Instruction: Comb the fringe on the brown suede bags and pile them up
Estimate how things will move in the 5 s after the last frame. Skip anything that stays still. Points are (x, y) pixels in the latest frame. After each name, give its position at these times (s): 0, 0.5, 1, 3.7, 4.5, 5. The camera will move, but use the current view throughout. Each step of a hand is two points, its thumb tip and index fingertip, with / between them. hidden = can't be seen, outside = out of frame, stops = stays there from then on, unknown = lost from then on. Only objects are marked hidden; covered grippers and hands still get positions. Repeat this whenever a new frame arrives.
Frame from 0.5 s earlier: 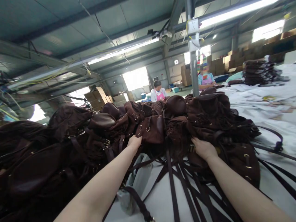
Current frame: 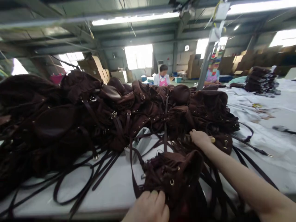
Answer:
brown suede fringe bag: hidden (176, 188) (161, 197) hidden hidden outside
yellow wide-tooth comb: (193, 139) (227, 176) (186, 198) outside outside outside
right hand: (194, 136)/(191, 136) (218, 177)/(216, 182) (183, 219)/(184, 188) outside outside outside

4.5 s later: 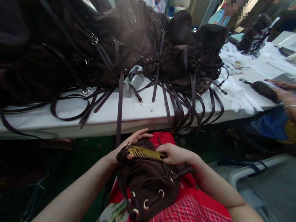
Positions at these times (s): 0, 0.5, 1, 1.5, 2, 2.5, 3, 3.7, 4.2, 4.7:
brown suede fringe bag: (148, 179) (147, 171) (149, 177) (151, 171) (147, 167) (156, 160) (163, 155) (147, 171) (146, 177) (145, 174)
yellow wide-tooth comb: (146, 154) (152, 141) (198, 123) (182, 112) (159, 120) (175, 121) (170, 126) (155, 148) (153, 146) (164, 127)
left hand: (132, 157)/(149, 130) (119, 170)/(136, 120) (162, 142)/(165, 151) (162, 144)/(161, 149) (161, 133)/(162, 138) (164, 138)/(157, 135) (167, 160)/(166, 160) (163, 153)/(161, 161) (168, 159)/(166, 167) (163, 152)/(156, 163)
right hand: (161, 162)/(160, 163) (160, 149)/(163, 155) (177, 137)/(177, 150) (175, 125)/(178, 136) (156, 148)/(153, 133) (148, 132)/(146, 126) (161, 137)/(158, 147) (165, 153)/(166, 154) (163, 148)/(165, 151) (170, 137)/(169, 140)

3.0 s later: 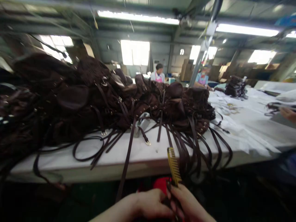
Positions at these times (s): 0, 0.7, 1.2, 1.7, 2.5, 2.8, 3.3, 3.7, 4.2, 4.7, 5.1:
brown suede fringe bag: (170, 208) outside outside outside outside outside outside outside outside outside outside
yellow wide-tooth comb: (174, 168) (161, 199) (160, 197) (169, 169) (168, 182) (174, 171) (159, 191) (165, 189) (172, 174) (171, 164) (168, 186)
left hand: (175, 216)/(174, 217) (170, 204)/(168, 218) (176, 216)/outside (169, 203)/(163, 221) (174, 221)/outside (160, 189)/(164, 203) (144, 173)/(149, 181) (146, 172)/(152, 183) outside (176, 204)/(179, 203) (170, 201)/(175, 200)
right hand: (166, 181)/(164, 196) (173, 208)/(175, 210) (171, 200)/(174, 206) (176, 182)/(176, 188) (177, 191)/(181, 196) (173, 192)/(173, 188) outside/(164, 206) (166, 219)/(162, 206) (171, 200)/(172, 200) (171, 186)/(173, 182) (180, 199)/(177, 195)

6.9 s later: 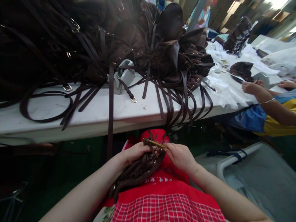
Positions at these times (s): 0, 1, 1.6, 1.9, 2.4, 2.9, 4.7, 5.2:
brown suede fringe bag: (139, 170) (137, 175) (134, 136) (139, 125) (135, 125) (129, 124) hidden hidden
yellow wide-tooth comb: (155, 144) (154, 146) (186, 116) (187, 116) (152, 109) (158, 101) hidden hidden
left hand: (159, 149)/(158, 153) (165, 157)/(166, 164) (120, 107)/(123, 113) (131, 101)/(131, 103) (136, 102)/(138, 104) (111, 99)/(120, 102) unknown
right hand: (165, 149)/(164, 149) (165, 152)/(164, 151) (179, 129)/(178, 123) (176, 128)/(172, 125) (146, 125)/(147, 115) (150, 110)/(150, 114) unknown

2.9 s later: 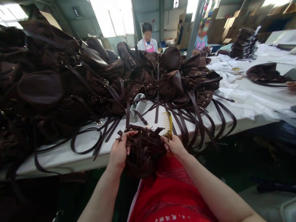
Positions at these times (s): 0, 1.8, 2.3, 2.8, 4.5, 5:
brown suede fringe bag: (143, 153) hidden hidden (181, 192) hidden (161, 217)
yellow wide-tooth comb: (168, 126) hidden hidden (170, 152) hidden (169, 163)

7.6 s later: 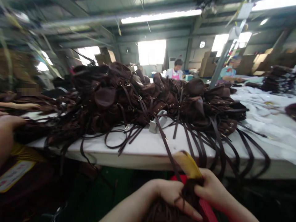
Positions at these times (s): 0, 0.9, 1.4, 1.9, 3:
brown suede fringe bag: (173, 208) (169, 201) (169, 204) (168, 207) (170, 204)
yellow wide-tooth comb: (187, 165) (175, 175) (181, 173) (181, 182) (180, 173)
right hand: (191, 186)/(188, 186) (187, 185)/(186, 186) (189, 178)/(193, 183) (191, 187)/(194, 192) (190, 179)/(191, 182)

